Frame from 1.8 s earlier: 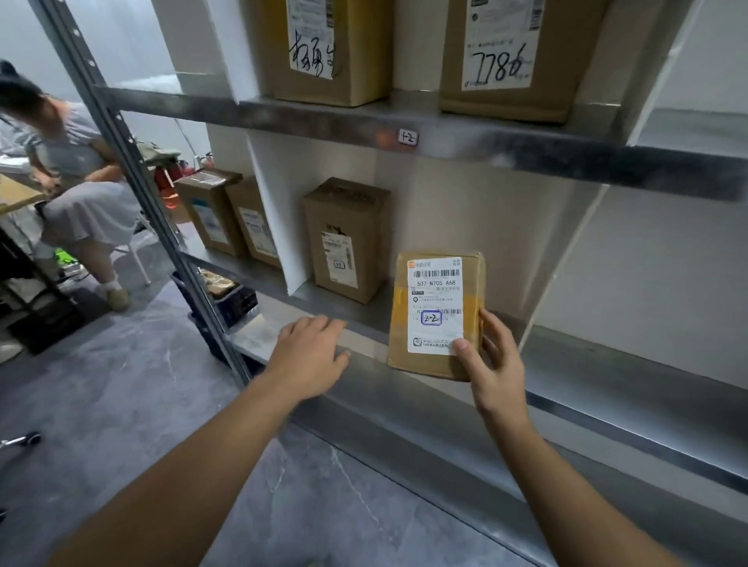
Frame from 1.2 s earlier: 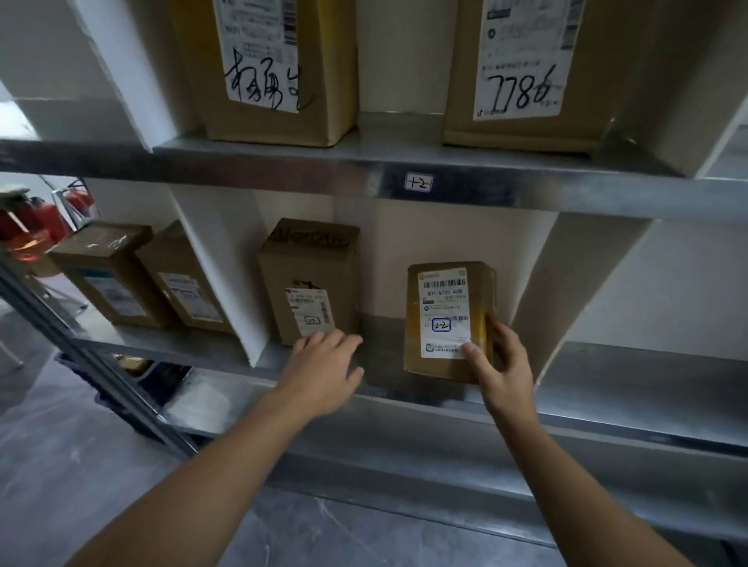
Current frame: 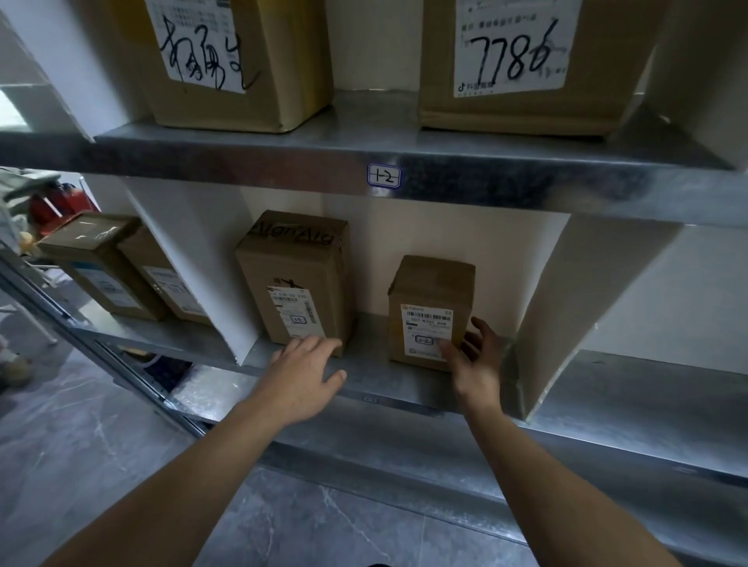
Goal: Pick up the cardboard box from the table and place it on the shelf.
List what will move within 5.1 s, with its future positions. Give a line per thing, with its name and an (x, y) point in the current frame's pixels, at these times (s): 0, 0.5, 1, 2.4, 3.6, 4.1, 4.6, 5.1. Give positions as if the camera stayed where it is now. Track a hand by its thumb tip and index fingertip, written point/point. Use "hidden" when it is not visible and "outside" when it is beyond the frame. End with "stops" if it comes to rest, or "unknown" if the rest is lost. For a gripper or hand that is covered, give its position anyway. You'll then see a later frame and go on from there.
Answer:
left hand: (346, 365)/(341, 333) (346, 374)/(344, 340) (373, 445)/(388, 402) unknown
right hand: (438, 341)/(469, 320) (449, 351)/(472, 331) (464, 512)/(489, 482) unknown

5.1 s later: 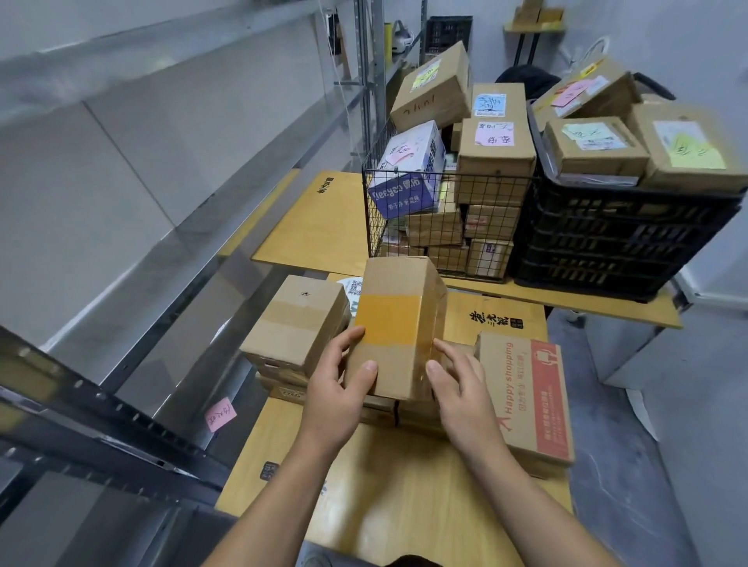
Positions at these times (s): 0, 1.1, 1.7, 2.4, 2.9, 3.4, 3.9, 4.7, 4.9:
cardboard box with orange tape: (395, 327) (330, 363) (125, 506) hidden hidden hidden hidden hidden hidden
left hand: (371, 364)/(363, 328) (306, 416)/(283, 362) outside/(15, 544) unknown
right hand: (431, 362)/(429, 339) (372, 400)/(388, 354) (177, 553)/(215, 463) outside unknown

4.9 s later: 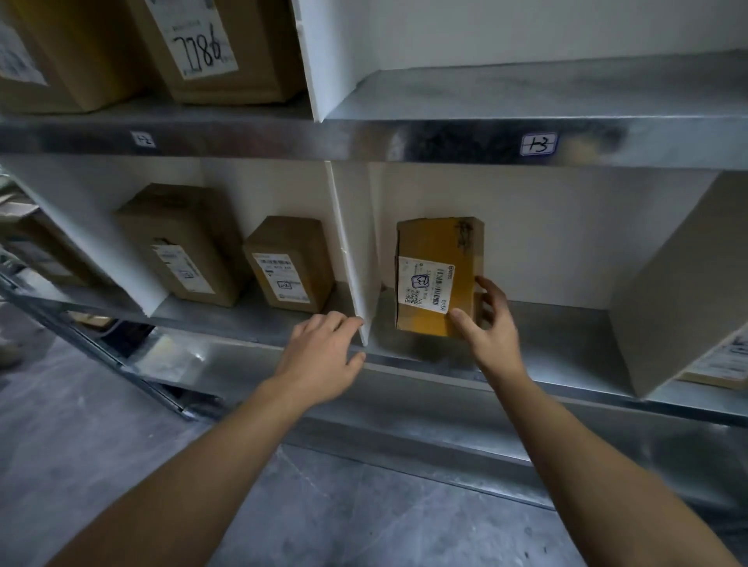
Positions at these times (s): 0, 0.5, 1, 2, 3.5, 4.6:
cardboard box with orange tape: (438, 277) (438, 292) (429, 285) (421, 283) stops
left hand: (367, 345)/(364, 308) (362, 338)/(357, 305) (358, 348)/(349, 314) (432, 452)/(436, 401) unknown
right hand: (452, 308)/(476, 278) (443, 320)/(472, 292) (440, 303)/(464, 285) (556, 515)/(578, 475) unknown

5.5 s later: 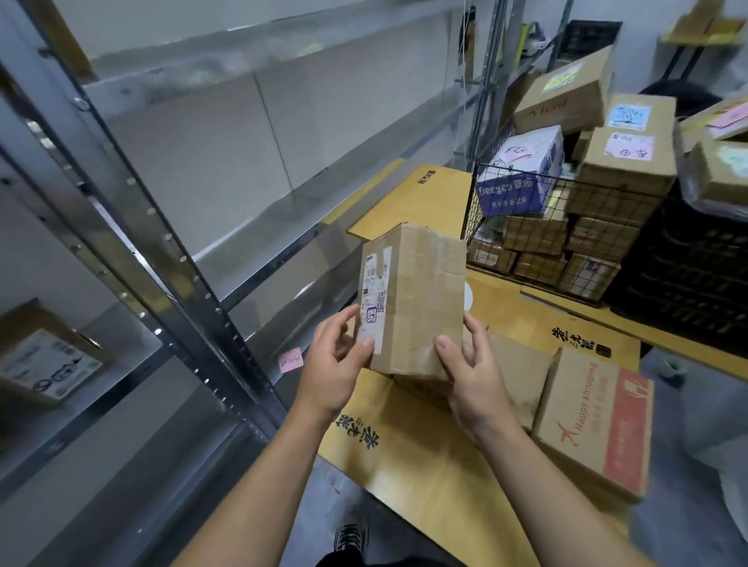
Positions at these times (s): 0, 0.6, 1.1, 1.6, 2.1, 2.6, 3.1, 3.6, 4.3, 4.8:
plain cardboard box with torn label: (411, 302) (403, 316) (317, 343) outside hidden hidden hidden outside outside outside
left hand: (372, 336)/(362, 305) (378, 357)/(360, 314) (310, 394)/(284, 354) (62, 526)/outside outside unknown
right hand: (432, 335)/(450, 310) (432, 357)/(441, 316) (340, 379)/(359, 319) (103, 523)/(146, 391) outside outside outside outside outside outside

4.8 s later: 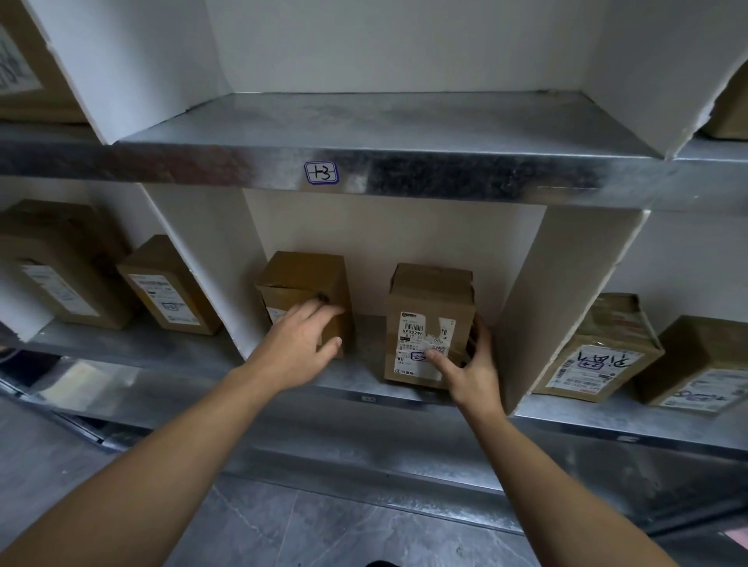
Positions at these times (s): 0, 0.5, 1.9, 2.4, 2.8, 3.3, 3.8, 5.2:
plain cardboard box with torn label: (430, 325) (444, 316) (442, 334) stops
left hand: (338, 336)/(341, 305) (333, 344)/(334, 312) outside unknown
right hand: (425, 351)/(465, 309) (439, 345)/(475, 306) outside unknown

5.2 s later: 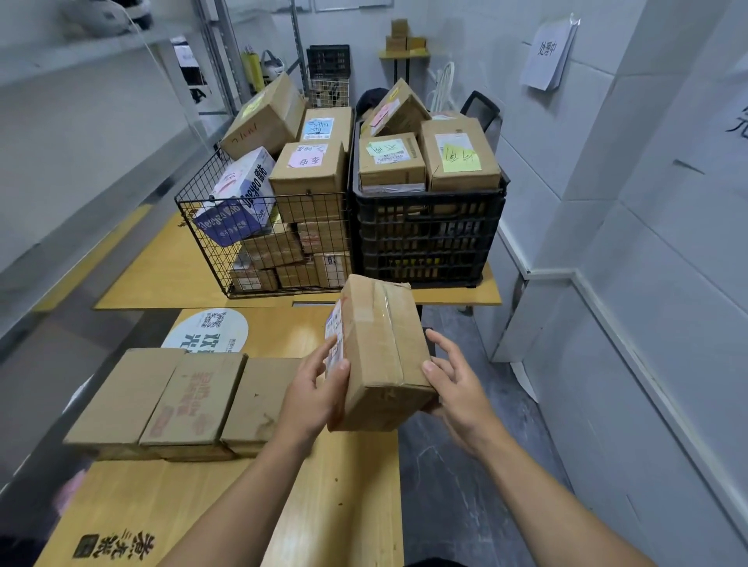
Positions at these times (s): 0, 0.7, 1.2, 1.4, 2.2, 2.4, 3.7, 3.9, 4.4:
cardboard box with red Happy shopping print: (376, 353) (363, 341) (299, 337) (239, 349) outside hidden hidden hidden hidden
left hand: (351, 356)/(339, 332) (342, 381)/(318, 339) (276, 397)/(236, 356) (213, 426)/(162, 383) unknown
right hand: (421, 361)/(423, 332) (401, 368)/(411, 335) (320, 376)/(347, 319) (271, 388)/(291, 331) outside unknown

